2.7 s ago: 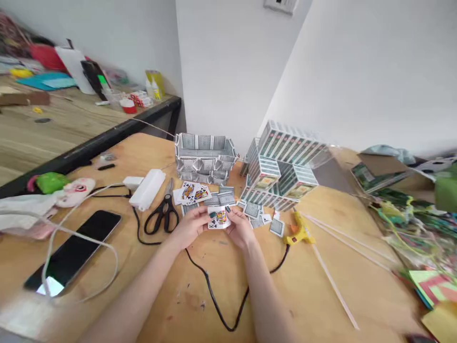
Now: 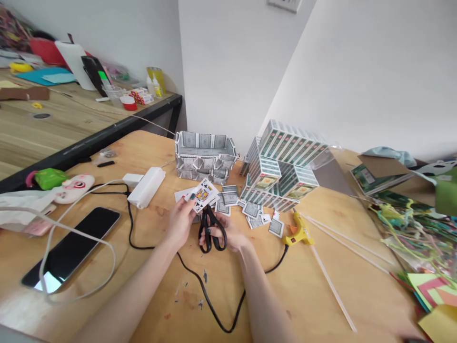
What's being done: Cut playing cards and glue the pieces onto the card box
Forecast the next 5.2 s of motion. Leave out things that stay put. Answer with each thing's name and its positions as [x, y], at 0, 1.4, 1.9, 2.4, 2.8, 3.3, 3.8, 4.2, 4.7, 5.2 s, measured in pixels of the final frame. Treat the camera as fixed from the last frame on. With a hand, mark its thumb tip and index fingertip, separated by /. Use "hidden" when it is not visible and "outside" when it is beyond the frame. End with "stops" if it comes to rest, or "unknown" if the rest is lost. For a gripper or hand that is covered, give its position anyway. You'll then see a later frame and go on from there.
black-handled scissors: [211, 225] [224, 223] [230, 222] [233, 228] stops
king of clubs playing card: [203, 194] [207, 186] [221, 188] [225, 191] stops
left hand: [198, 199]/[198, 197] [203, 192]/[203, 198] [219, 192]/[214, 197] [222, 194]/[220, 198] [222, 195]/[219, 202] [220, 192]/[216, 202] stops
right hand: [212, 232]/[210, 224] [227, 227]/[215, 223] [231, 224]/[220, 222] [235, 231]/[224, 227] [233, 238]/[225, 227] [230, 237]/[224, 225] [232, 237]/[222, 221] [232, 235]/[222, 220] [229, 233]/[222, 220] [228, 234]/[222, 222]

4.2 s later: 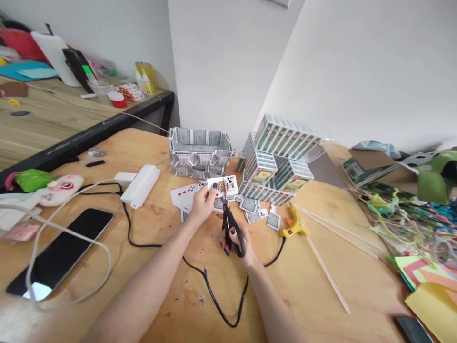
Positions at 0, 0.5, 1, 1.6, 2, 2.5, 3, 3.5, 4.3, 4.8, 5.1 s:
black-handled scissors: [230, 225] [229, 225] [229, 223] [229, 223] [229, 223] [229, 222] [230, 223] [234, 221] [234, 220] [227, 216] [229, 225]
king of clubs playing card: [223, 186] [222, 187] [222, 187] [222, 187] [221, 188] [221, 187] [222, 188] [226, 194] [224, 196] [215, 193] [228, 212]
left hand: [216, 190]/[211, 199] [216, 190]/[211, 199] [215, 190]/[210, 198] [216, 190]/[211, 198] [216, 190]/[211, 197] [216, 190]/[210, 198] [217, 190]/[211, 198] [223, 195]/[216, 203] [224, 198]/[219, 207] [222, 196]/[221, 191] [231, 217]/[235, 203]
right hand: [230, 230]/[219, 216] [227, 228]/[219, 216] [226, 229]/[220, 218] [225, 228]/[220, 218] [224, 227]/[220, 217] [224, 227]/[220, 217] [229, 229]/[220, 217] [233, 225]/[223, 217] [228, 219]/[224, 215] [233, 220]/[228, 217] [239, 215]/[239, 209]

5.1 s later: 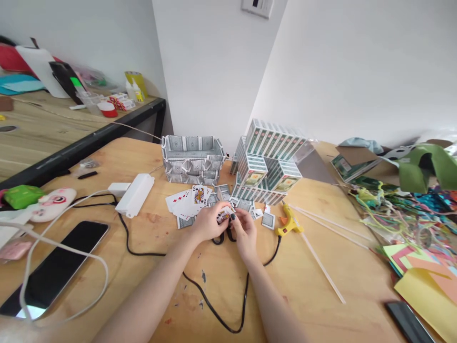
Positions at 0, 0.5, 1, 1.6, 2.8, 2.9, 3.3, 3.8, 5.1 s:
right hand: [234, 217]/[234, 212] [237, 215]/[238, 206] [235, 219]/[236, 209] [236, 215]/[234, 217] [231, 219]/[231, 220] [231, 219]/[231, 220] [235, 218]/[234, 219] [233, 218]/[234, 218] [226, 221]/[224, 219]

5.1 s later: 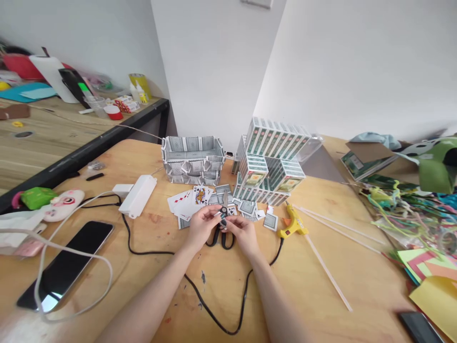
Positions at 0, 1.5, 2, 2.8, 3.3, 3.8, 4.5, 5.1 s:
king of clubs playing card: [223, 217] [226, 216] [223, 216] [224, 219] [225, 221] [224, 222] [222, 225] [224, 227]
left hand: [222, 216]/[221, 208] [223, 215]/[221, 212] [221, 213]/[218, 209] [223, 215]/[221, 222] stops
right hand: [225, 223]/[223, 221] [232, 217]/[230, 217] [228, 220]/[225, 221] [227, 222]/[226, 225] [228, 223]/[226, 226] [227, 224]/[227, 229] [223, 228]/[225, 233] [227, 223]/[228, 231]

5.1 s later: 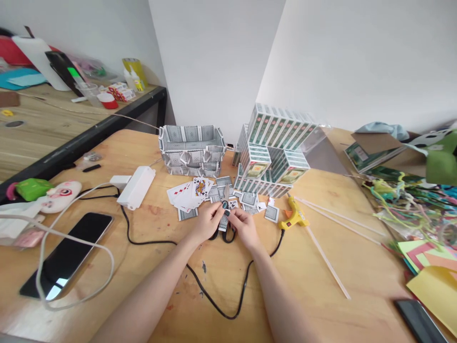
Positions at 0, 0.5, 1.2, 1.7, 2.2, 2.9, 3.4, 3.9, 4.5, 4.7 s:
king of clubs playing card: [224, 218] [225, 217] [226, 217] [228, 217] [225, 220] [229, 214] [230, 213] [231, 212] [225, 209] [224, 208]
left hand: [224, 207]/[221, 217] [224, 206]/[224, 215] [225, 208]/[223, 216] [225, 208]/[223, 218] [225, 212]/[225, 218] [228, 215]/[227, 223] [229, 213]/[228, 221] [228, 213]/[225, 223] [219, 206]/[223, 203] [222, 207]/[220, 211]
right hand: [227, 214]/[229, 222] [228, 212]/[227, 215] [229, 211]/[227, 215] [231, 211]/[231, 215] [228, 216]/[228, 220] [236, 210]/[236, 215] [236, 209]/[236, 213] [237, 209]/[236, 212] [227, 216]/[233, 211] [224, 218]/[232, 208]

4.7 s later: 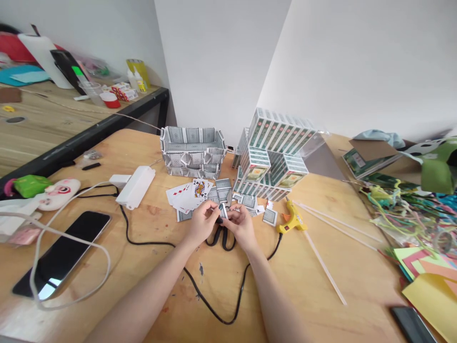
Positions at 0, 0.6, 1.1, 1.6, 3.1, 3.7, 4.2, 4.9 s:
black-handled scissors: [223, 230] [223, 230] [223, 230] [223, 230] [223, 230] [223, 230] [223, 230] [204, 231]
king of clubs playing card: [223, 211] [227, 216] [226, 218] [222, 211] [210, 201] [216, 207] [211, 205] [209, 202]
left hand: [221, 209]/[219, 213] [224, 213]/[220, 220] [223, 214]/[217, 224] [221, 207]/[219, 214] [212, 202]/[212, 209] [216, 204]/[215, 211] [210, 201]/[211, 205] [207, 200]/[207, 209]
right hand: [223, 220]/[231, 210] [225, 220]/[229, 228] [224, 222]/[225, 229] [232, 212]/[226, 223] [237, 210]/[235, 220] [231, 214]/[227, 213] [231, 214]/[232, 208] [211, 227]/[214, 227]

